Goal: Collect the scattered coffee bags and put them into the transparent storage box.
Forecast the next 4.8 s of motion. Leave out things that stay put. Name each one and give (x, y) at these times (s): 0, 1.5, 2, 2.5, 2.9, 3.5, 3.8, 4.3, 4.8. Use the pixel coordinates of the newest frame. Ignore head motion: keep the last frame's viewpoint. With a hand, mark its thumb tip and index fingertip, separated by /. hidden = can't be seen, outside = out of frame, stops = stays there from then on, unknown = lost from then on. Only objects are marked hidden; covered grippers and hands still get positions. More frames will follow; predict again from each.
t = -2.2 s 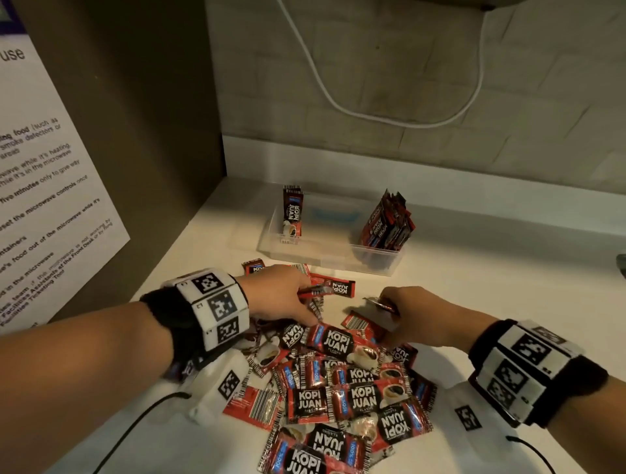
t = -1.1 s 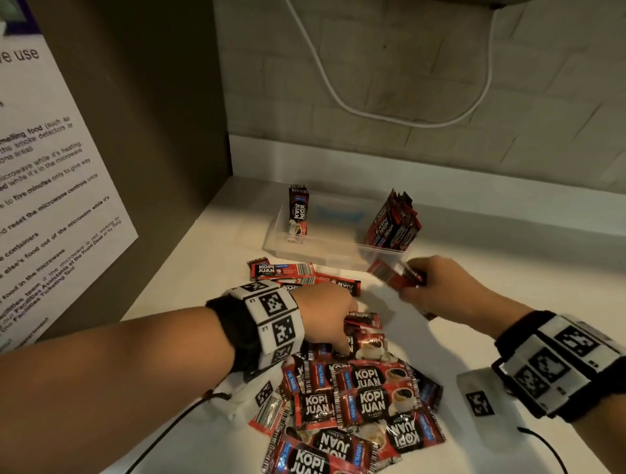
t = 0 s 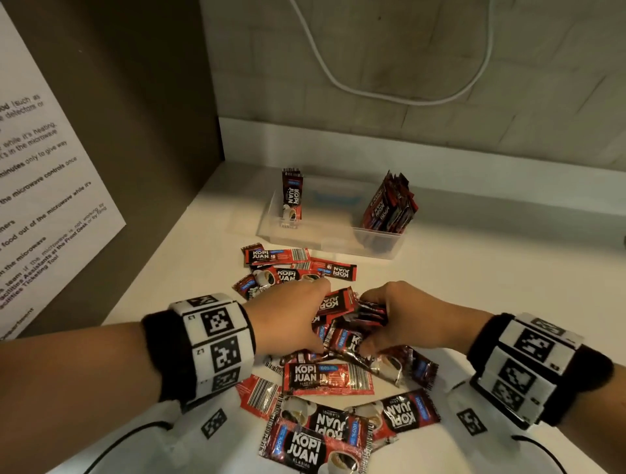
bunch of red coffee sachets: (335, 306) (351, 369) (315, 214) (342, 200) (345, 151) (367, 194) (376, 199) stops
bunch of red coffee sachets: (368, 318) (369, 277) (393, 205) hidden hidden hidden hidden hidden hidden
left hand: (330, 349)/(326, 305) (329, 371)/(329, 354) (356, 213)/(344, 213) (369, 183)/(362, 173) (356, 139)/(352, 133) (382, 179)/(370, 172) (391, 220)/(374, 194) (400, 231)/(374, 186) (391, 154)/(407, 197)
right hand: (360, 354)/(356, 328) (366, 296)/(373, 291) (362, 191)/(365, 197) (384, 151)/(329, 155) (431, 126)/(424, 130) (440, 166)/(433, 171) (424, 171)/(415, 179) (414, 174)/(400, 181) (407, 172)/(393, 176)

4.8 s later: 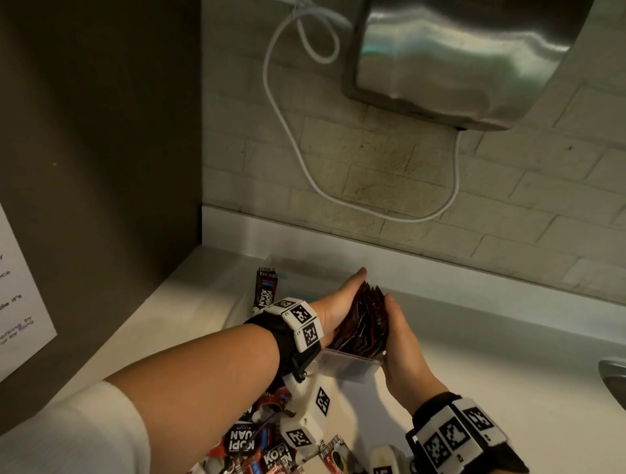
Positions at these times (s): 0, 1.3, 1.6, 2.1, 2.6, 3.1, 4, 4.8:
left hand: (368, 272)/(383, 315) (343, 273)/(337, 290) (346, 274)/(348, 300) (358, 277)/(371, 309) (363, 271)/(374, 313) (362, 273)/(370, 316) (264, 336)/(263, 328) outside
right hand: (383, 294)/(369, 291) (399, 294)/(390, 293) (401, 290)/(390, 293) (386, 294)/(371, 299) (388, 294)/(379, 298) (391, 294)/(383, 298) (369, 403)/(379, 406) outside

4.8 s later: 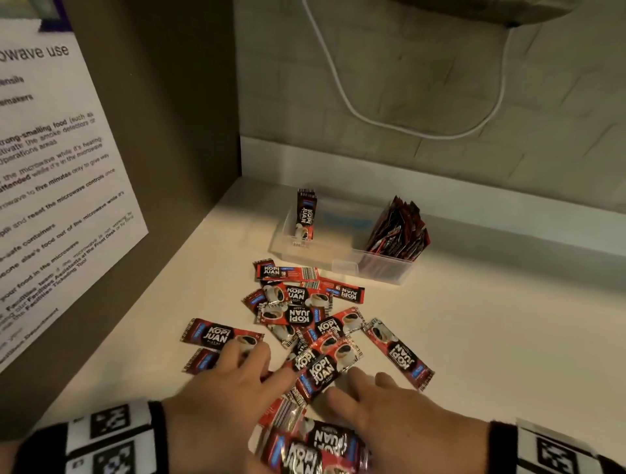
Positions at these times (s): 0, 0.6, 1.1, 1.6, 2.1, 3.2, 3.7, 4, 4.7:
bunch of red coffee sachets: (221, 335) (244, 320) (241, 313) (250, 318) (249, 290) (317, 386) (339, 400) (327, 368) (317, 355)
bunch of red coffee sachets: (399, 354) (405, 352) (381, 304) (343, 324) (353, 322) (341, 297) (385, 292) (381, 346) (359, 357)
left hand: (288, 457)/(308, 368) (252, 318)/(258, 303) (229, 323)/(223, 312) (252, 347)/(246, 312) (233, 299)/(237, 298) (307, 418)/(312, 399) (321, 419)/(313, 403) (308, 377)/(303, 376) (309, 368)/(308, 334)
right hand: (337, 473)/(309, 396) (383, 342)/(395, 324) (395, 312)/(389, 310) (337, 348)/(341, 333) (352, 340)/(347, 326) (332, 339)/(336, 309) (375, 308)/(367, 296) (387, 394)/(373, 353) (355, 398)/(343, 356)

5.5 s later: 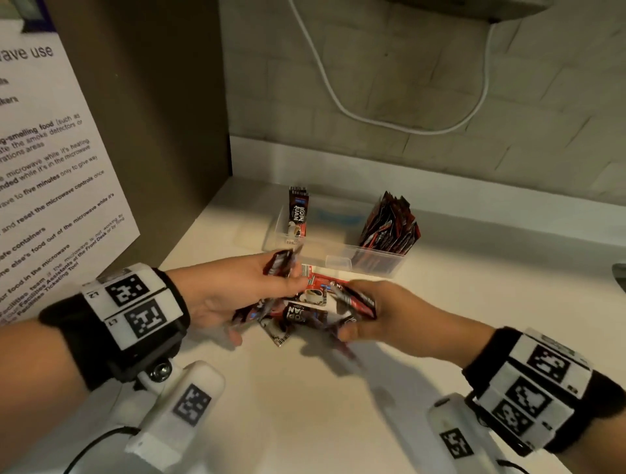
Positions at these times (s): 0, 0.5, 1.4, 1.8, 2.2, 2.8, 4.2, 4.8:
bunch of red coffee sachets: (269, 283) (263, 267) (322, 222) (329, 182) (351, 214) (366, 226) stops
bunch of red coffee sachets: (352, 303) (312, 328) hidden hidden hidden hidden hidden hidden
left hand: (313, 288)/(305, 288) (293, 274)/(291, 266) (360, 230)/(359, 226) (345, 176)/(339, 167) (368, 210)/(354, 192) (393, 187)/(386, 218) (367, 177)/(373, 218) (367, 211)/(373, 218)
right hand: (336, 333)/(336, 312) (306, 367)/(314, 332) (321, 276)/(314, 225) (375, 200)/(398, 154) (428, 205)/(435, 184) (410, 204)/(412, 205) (403, 200)/(399, 205) (405, 201)/(398, 207)

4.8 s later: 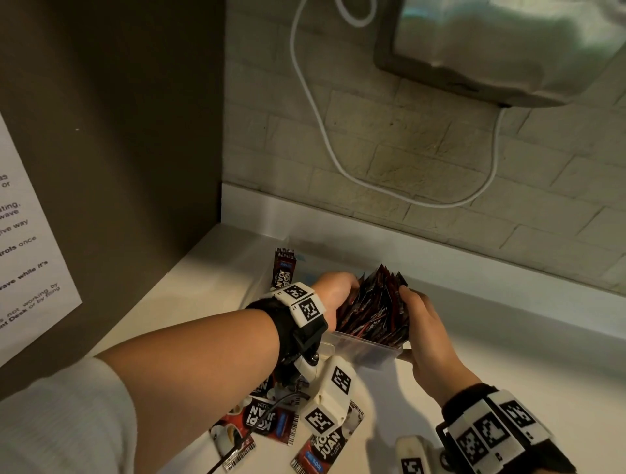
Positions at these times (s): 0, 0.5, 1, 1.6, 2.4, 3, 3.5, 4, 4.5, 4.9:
bunch of red coffee sachets: (260, 415) (260, 415) (260, 415) (260, 415) (260, 415) (249, 412) (255, 450) (258, 473) (256, 463) (242, 462)
red Kopi Juan coffee sachets: (328, 440) (328, 440) (328, 440) (328, 440) (328, 440) (320, 446) outside outside outside (327, 397)
left hand: (359, 287)/(365, 295) (368, 259)/(371, 297) (372, 252)/(371, 297) (360, 252)/(351, 286) (350, 244)/(335, 258) (209, 443)/(253, 341) outside/(266, 398) outside/(250, 469) (217, 463)/(252, 459) (200, 462)/(235, 457)
right hand: (401, 286)/(394, 288) (401, 287)/(395, 290) (402, 286)/(395, 289) (410, 286)/(399, 290) (430, 281)/(425, 282) outside/(290, 393) outside/(269, 426) outside/(323, 473) outside (326, 422)/(321, 400)

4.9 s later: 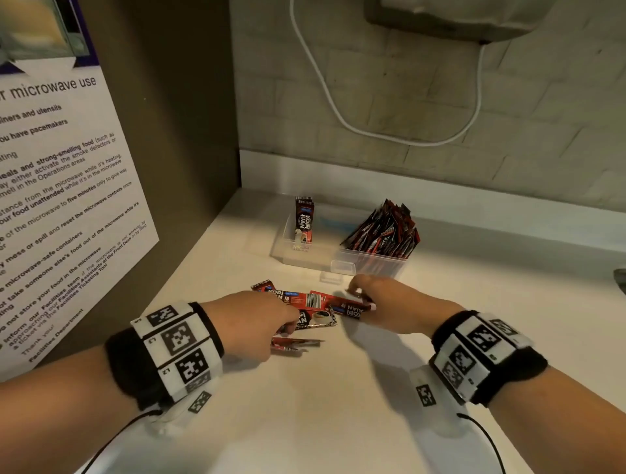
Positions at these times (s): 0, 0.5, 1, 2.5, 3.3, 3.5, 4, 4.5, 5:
bunch of red coffee sachets: (298, 330) (305, 329) (307, 322) (275, 305) (317, 235) (315, 233) (318, 204) (359, 238) (367, 238)
red Kopi Juan coffee sachets: (352, 305) (343, 301) (354, 287) (322, 249) hidden hidden hidden hidden hidden
left hand: (268, 335)/(291, 333) (274, 335)/(291, 332) (283, 323)/(287, 327) (263, 326)/(264, 302) (338, 227)/(349, 234) (342, 224)/(349, 229) (340, 187)/(336, 199) (389, 208)/(358, 225) (374, 196)/(359, 214)
right hand: (354, 311)/(349, 298) (347, 309)/(354, 306) (365, 302)/(347, 293) (299, 272)/(307, 257) (331, 187)/(291, 210) (341, 186)/(292, 201) (434, 182)/(424, 188) (418, 212)/(398, 219) (434, 222)/(400, 219)

